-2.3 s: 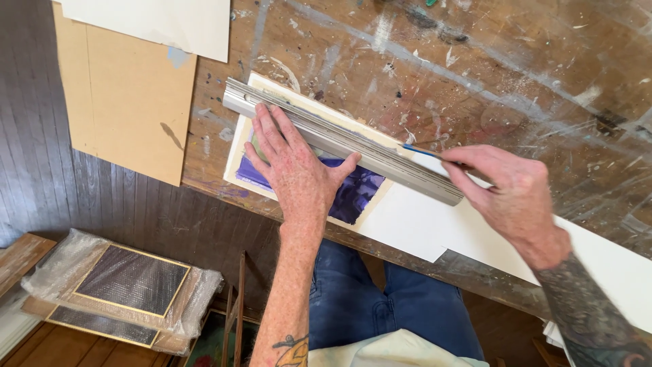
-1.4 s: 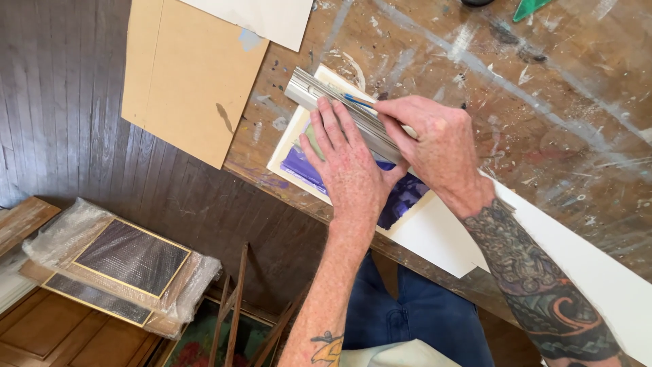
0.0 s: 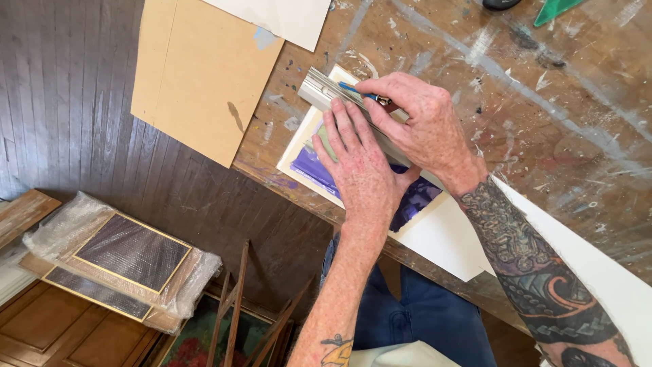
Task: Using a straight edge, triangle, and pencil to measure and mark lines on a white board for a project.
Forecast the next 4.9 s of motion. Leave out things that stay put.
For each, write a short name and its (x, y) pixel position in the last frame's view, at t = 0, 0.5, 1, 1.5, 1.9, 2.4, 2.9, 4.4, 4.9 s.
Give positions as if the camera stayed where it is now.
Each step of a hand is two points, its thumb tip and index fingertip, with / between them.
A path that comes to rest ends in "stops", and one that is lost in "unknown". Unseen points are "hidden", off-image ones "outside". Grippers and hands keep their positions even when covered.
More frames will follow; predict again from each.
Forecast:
silver metal straight edge: (383, 133) (387, 135) (404, 149) (409, 148) (410, 150) (409, 150) (411, 151) (447, 244) (449, 284)
blue mechanical pencil: (366, 95) (386, 106) (443, 141) (484, 170) (504, 187) (501, 184) (539, 191) hidden hidden
left hand: (422, 158)/(352, 103) (425, 157)/(351, 104) (424, 160)/(350, 103) (420, 163)/(350, 105) (420, 163)/(349, 105) (419, 164)/(347, 105) (417, 163)/(344, 105) (588, 28)/outside outside
right hand: (367, 101)/(357, 89) (390, 115)/(382, 100) (445, 153)/(437, 136) (487, 184)/(480, 164) (509, 202)/(501, 182) (503, 197)/(501, 178) (549, 198)/(541, 190) (504, 308)/(510, 279) (488, 348)/(499, 315)

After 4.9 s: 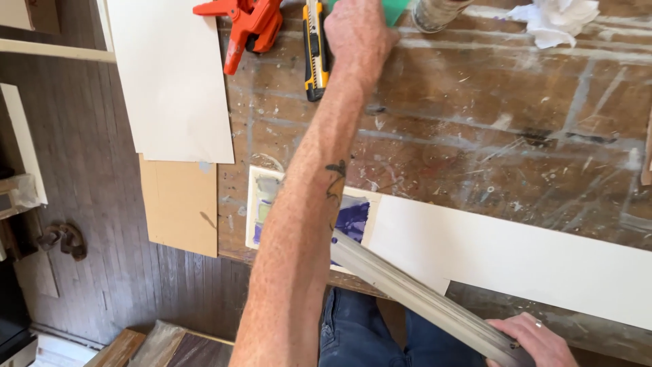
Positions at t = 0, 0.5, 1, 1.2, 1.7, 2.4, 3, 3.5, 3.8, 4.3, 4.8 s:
silver metal straight edge: (428, 303) (403, 317) (391, 334) (453, 316) (384, 333) (374, 321) (370, 309) (393, 282) (427, 229) (401, 250) (405, 214)
blue mechanical pencil: hidden hidden hidden hidden outside outside outside outside (441, 317) hidden hidden
green transparent triangle: (389, 8) (349, 15) (194, 193) (220, 210) (282, 221) (296, 224) (295, 221) (293, 219) (290, 218) (289, 215) (300, 215)
left hand: (390, 33)/(368, 19) (277, 1)/outside (162, 236)/(158, 204) (184, 219)/(187, 196) (285, 213)/(286, 178) (302, 209)/(296, 185) (301, 205)/(301, 184) (306, 228)/(304, 206) (291, 247)/(269, 201) stops
right hand: (485, 361)/(487, 321) (476, 358)/(473, 324) outside/(451, 359) outside/(476, 365) outside outside outside (389, 365)/(414, 353) (419, 295)/(443, 293) (404, 281)/(424, 276) (313, 291)/(334, 253)

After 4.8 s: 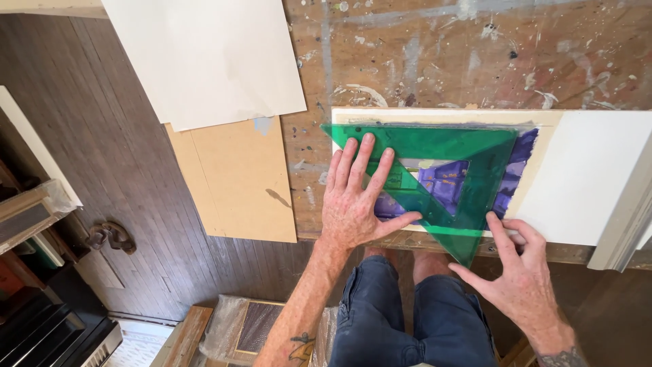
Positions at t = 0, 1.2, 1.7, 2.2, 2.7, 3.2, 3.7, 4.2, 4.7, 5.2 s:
blue mechanical pencil: hidden hidden (546, 213) (516, 201) stops
right hand: (456, 269)/(489, 215) (480, 257)/(508, 217) (520, 218)/(553, 173) (486, 206)/(513, 153) stops

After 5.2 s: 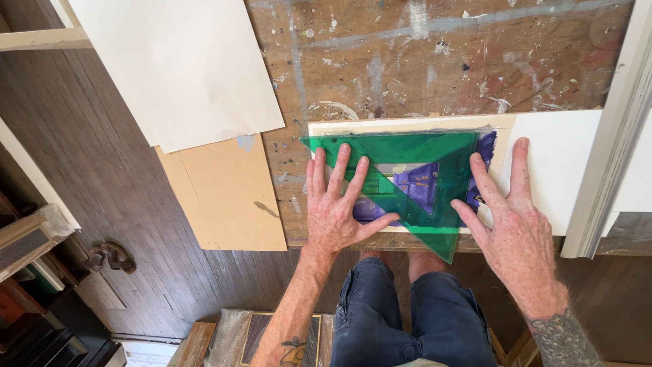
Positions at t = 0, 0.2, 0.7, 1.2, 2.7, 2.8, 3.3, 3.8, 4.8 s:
silver metal straight edge: (614, 133) (614, 133) (614, 133) (614, 133) (623, 128) (623, 130) (583, 149) (483, 188) (449, 191)
blue mechanical pencil: (480, 199) (480, 198) (480, 200) (478, 200) (626, 222) (627, 218) (601, 266) (506, 282) (470, 283)
green transparent triangle: (411, 176) (410, 176) (409, 177) (406, 177) (414, 183) (418, 184) (420, 187) (412, 184) (394, 185)
left hand: (399, 215)/(366, 161) (399, 215)/(366, 161) (397, 214)/(363, 161) (394, 210)/(357, 160) (400, 184)/(386, 148) (413, 172)/(413, 138) (442, 176)/(449, 148) (414, 161)/(422, 133) (392, 163)/(404, 136)
right hand: (456, 206)/(473, 158) (456, 206)/(474, 157) (454, 206)/(472, 158) (451, 207)/(470, 156) (568, 209)/(625, 190) (570, 209)/(616, 195) (564, 242)/(580, 224) (481, 267)/(491, 248) (444, 269)/(458, 246)

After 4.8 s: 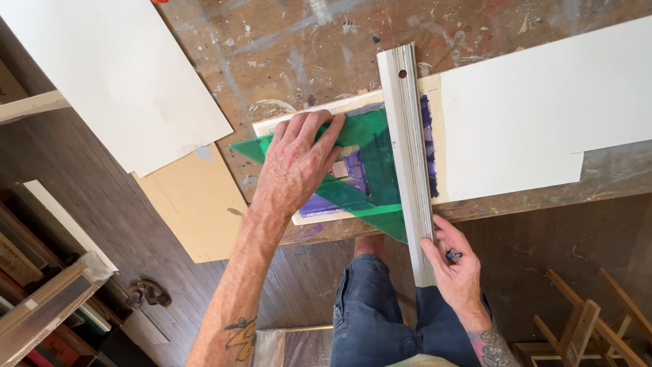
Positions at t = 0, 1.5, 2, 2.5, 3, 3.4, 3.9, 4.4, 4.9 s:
silver metal straight edge: (411, 165) (423, 154) (421, 155) (423, 155) (399, 155) stops
blue mechanical pencil: (453, 255) (457, 249) (457, 244) (457, 243) (402, 182) (398, 167) stops
left hand: (339, 146)/(338, 116) (346, 219)/(311, 153) (344, 217)/(312, 153) (346, 215)/(312, 152) stops
right hand: (425, 245)/(436, 219) (428, 231)/(442, 207) (422, 232)/(446, 205) (421, 231)/(447, 204) (367, 193)/(380, 133) (370, 168)/(375, 125) stops

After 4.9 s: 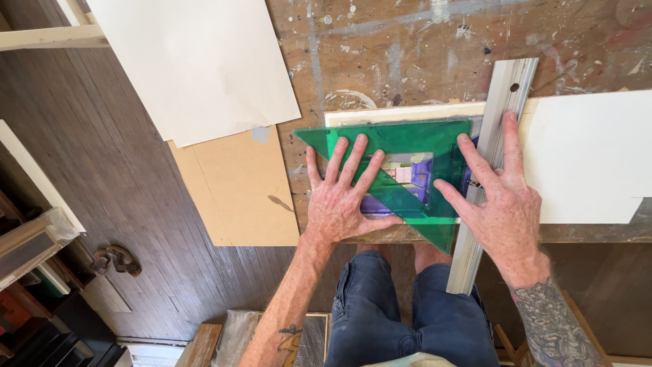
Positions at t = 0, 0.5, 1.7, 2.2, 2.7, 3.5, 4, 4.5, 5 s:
left hand: (405, 222)/(383, 153) (405, 223)/(383, 152) (409, 220)/(384, 151) (449, 209)/(460, 145) (453, 218)/(458, 148) (449, 218)/(451, 145) stops

